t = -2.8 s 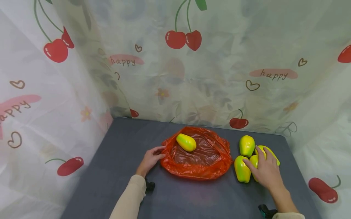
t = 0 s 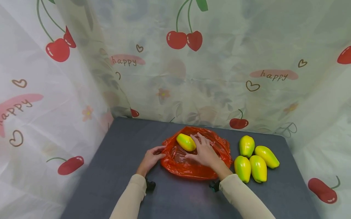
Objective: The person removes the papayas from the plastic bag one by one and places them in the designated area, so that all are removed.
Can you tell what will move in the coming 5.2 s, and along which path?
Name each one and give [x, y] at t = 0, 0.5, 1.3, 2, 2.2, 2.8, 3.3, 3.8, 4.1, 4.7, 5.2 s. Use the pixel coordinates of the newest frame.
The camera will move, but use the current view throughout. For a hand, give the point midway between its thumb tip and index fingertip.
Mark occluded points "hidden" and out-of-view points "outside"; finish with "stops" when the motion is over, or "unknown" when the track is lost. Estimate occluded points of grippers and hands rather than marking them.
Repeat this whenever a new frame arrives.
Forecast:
yellow-green papaya: [186, 142] [186, 142] [186, 142] [188, 142] [189, 142] [196, 139] [212, 139] [228, 138] [240, 139] [259, 147] [270, 156]
right hand: [188, 144] [182, 143] [183, 141] [186, 141] [187, 141] [195, 139] [211, 139] [227, 138] [239, 139] [258, 147] [268, 154]

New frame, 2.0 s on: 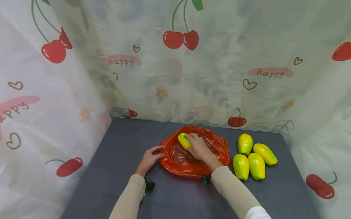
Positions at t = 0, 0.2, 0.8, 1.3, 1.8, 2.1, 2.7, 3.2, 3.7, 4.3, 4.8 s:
yellow-green papaya: [186, 141] [187, 141] [194, 138] [210, 138] [226, 137] [238, 137] [257, 144] [268, 153] [273, 162] [274, 170] [273, 174]
right hand: [184, 140] [185, 140] [193, 138] [209, 137] [225, 136] [237, 137] [256, 144] [266, 152] [272, 160] [272, 168] [271, 170]

